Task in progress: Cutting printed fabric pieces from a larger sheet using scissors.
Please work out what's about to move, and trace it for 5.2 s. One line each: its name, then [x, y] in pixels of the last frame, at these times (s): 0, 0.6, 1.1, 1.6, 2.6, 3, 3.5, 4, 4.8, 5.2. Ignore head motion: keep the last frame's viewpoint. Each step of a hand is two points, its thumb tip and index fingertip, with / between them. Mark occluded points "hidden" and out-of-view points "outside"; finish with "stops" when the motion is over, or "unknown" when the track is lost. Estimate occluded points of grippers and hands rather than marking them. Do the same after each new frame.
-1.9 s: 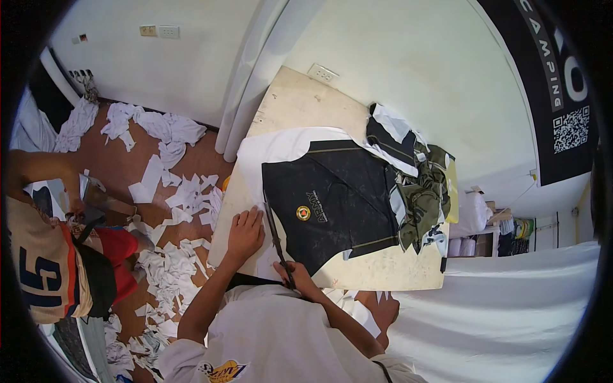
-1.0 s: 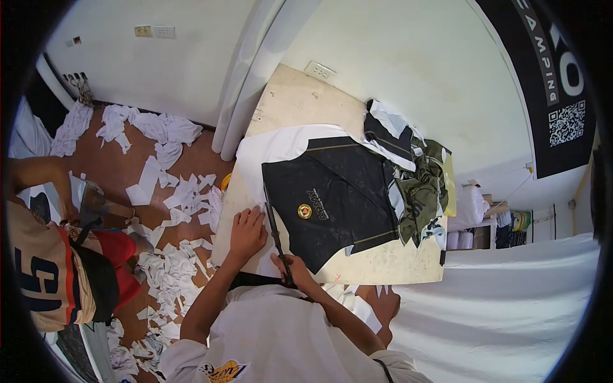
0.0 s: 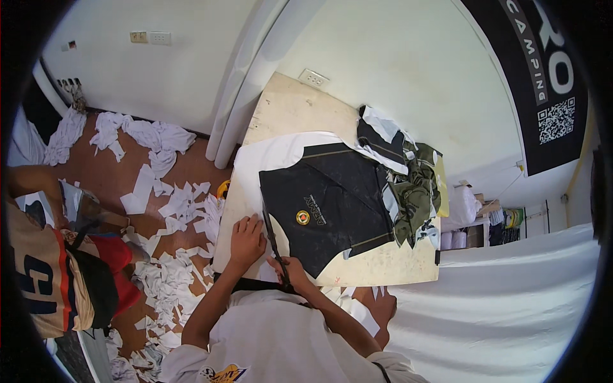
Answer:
large black-handled scissors: [275, 250] [272, 240] [267, 226] [267, 207] [339, 231] [358, 239] [325, 206] [332, 204] [355, 163] [354, 210]
black shirt panel with yellow emblem: [329, 202] [329, 202] [329, 202] [329, 202] [339, 216] [327, 243] [327, 247] [335, 241] [335, 157] [338, 168]
long white fabric offcut: hidden hidden hidden hidden hidden hidden hidden hidden [283, 160] [289, 179]
left hand: [260, 236]/[261, 221] [259, 237]/[260, 223] [259, 238]/[259, 224] [259, 237]/[259, 226] [271, 272]/[269, 262] [300, 225]/[304, 203] [290, 261]/[288, 236] [289, 239]/[293, 217] [286, 201]/[281, 178] [306, 254]/[305, 238]
right hand: [268, 258]/[277, 271] [264, 246]/[275, 261] [261, 230]/[269, 245] [259, 210]/[265, 227] [333, 250]/[346, 249] [347, 258]/[357, 260] [331, 233]/[340, 226] [339, 227]/[348, 218] [351, 184]/[359, 185] [354, 233]/[359, 230]

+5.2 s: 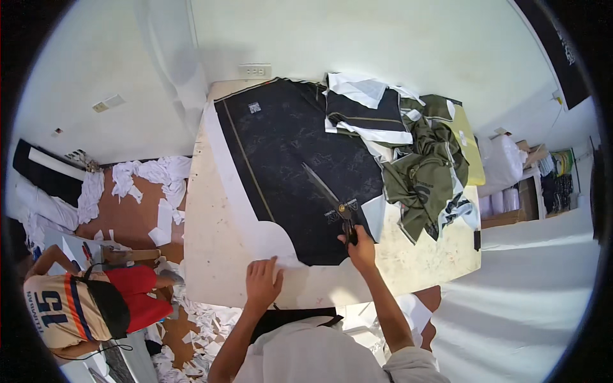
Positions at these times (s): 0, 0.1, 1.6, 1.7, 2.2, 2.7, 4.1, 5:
large black-handled scissors: [341, 208] [337, 219] [321, 310] [320, 311] [320, 307] [323, 305] [324, 296] [330, 272]
long white fabric offcut: [239, 196] [238, 204] [236, 269] stops
left hand: [280, 273]/[275, 256] [283, 276]/[278, 259] [302, 299]/[300, 287] [301, 299]/[300, 287] [301, 299]/[299, 287] stops
right hand: [345, 236]/[351, 232] [339, 251]/[346, 246] [320, 330]/[326, 335] [319, 330]/[324, 335] [317, 329]/[325, 333] [321, 326]/[329, 332] [323, 313]/[338, 321] [336, 291]/[352, 293]

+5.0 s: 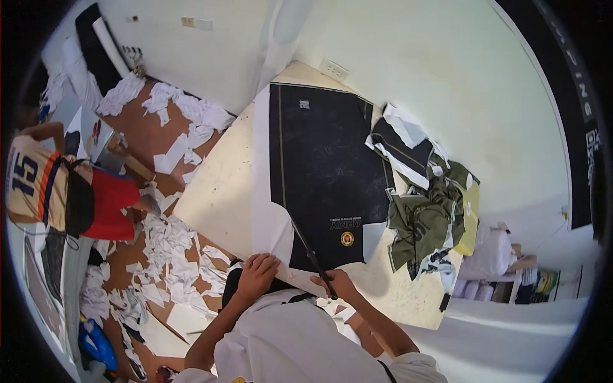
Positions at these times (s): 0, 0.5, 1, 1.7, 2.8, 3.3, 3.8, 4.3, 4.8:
large black-handled scissors: [313, 259] [321, 244] [321, 233] [312, 242] [279, 250] [277, 236] [277, 241] [275, 238] [283, 236]
long white fabric offcut: [261, 196] [261, 196] [261, 196] [259, 197] [240, 189] [236, 187] [235, 184] [233, 182] [235, 189]
left hand: [275, 273]/[278, 262] [274, 276]/[277, 265] [273, 277]/[278, 265] [275, 274]/[281, 260] [264, 255]/[263, 228] stops
right hand: [311, 278]/[323, 288] [328, 267]/[342, 269] [331, 252]/[348, 252] [318, 263]/[333, 266] [272, 263]/[280, 278] [272, 249]/[280, 267] [272, 250]/[277, 267] [266, 249]/[276, 265] [277, 262]/[288, 276]

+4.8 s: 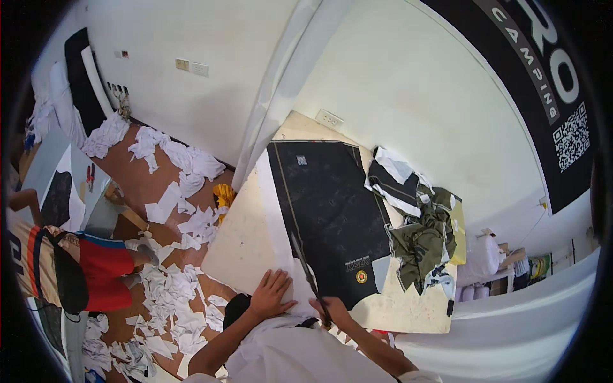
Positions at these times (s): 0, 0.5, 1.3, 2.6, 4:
large black-handled scissors: [310, 279] [369, 266] [330, 307] [312, 276] [287, 235]
black shirt panel with yellow emblem: [330, 215] [336, 224] [334, 231] stops
long white fabric offcut: [282, 244] [293, 260] [303, 278] [293, 263] [290, 267]
left hand: [295, 301]/[289, 279] [297, 309]/[295, 284] [297, 300]/[298, 282] [299, 304]/[299, 286] [297, 305]/[298, 288]
right hand: [310, 302]/[320, 313] [366, 288]/[376, 283] [338, 325]/[331, 328] [312, 291]/[322, 302] [282, 248]/[298, 262]

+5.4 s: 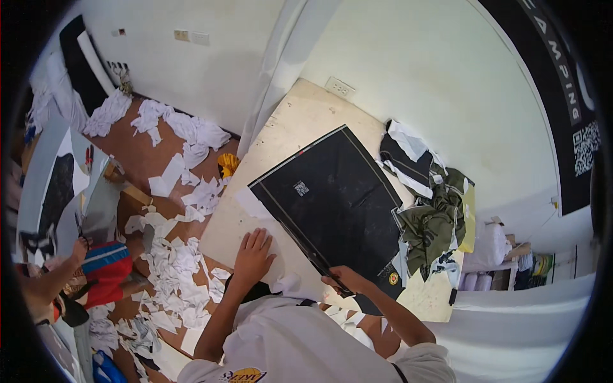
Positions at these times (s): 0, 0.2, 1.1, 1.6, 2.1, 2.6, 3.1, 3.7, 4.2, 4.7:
large black-handled scissors: [318, 262] [308, 254] [293, 235] [283, 228] [311, 261] [346, 278] [393, 300] [394, 297] [391, 282] [453, 286]
black shirt panel with yellow emblem: [340, 211] [340, 211] [340, 211] [340, 211] [340, 211] [340, 211] [269, 219] [428, 246] stops
long white fabric offcut: [287, 259] [282, 254] [276, 249] [274, 246] [211, 275] hidden hidden hidden hidden hidden
dark camouflage fabric piece: hidden hidden hidden hidden hidden hidden hidden hidden [419, 139] [485, 211]
left hand: [274, 255]/[271, 237] [274, 262]/[269, 243] [275, 265]/[270, 245] [274, 266]/[270, 246] [167, 272]/[164, 274] [299, 244]/[290, 215] [308, 232]/[306, 213] [414, 213]/[416, 201] [416, 143]/[412, 139] [545, 164]/[549, 166]
right hand: [319, 279]/[331, 286] [307, 267]/[319, 274] [291, 250]/[306, 258] [281, 242]/[299, 251] [303, 285]/[316, 293] [327, 294]/[331, 304] [374, 312]/[372, 320] [380, 310]/[385, 311] [381, 301]/[386, 298] [432, 249]/[451, 220]

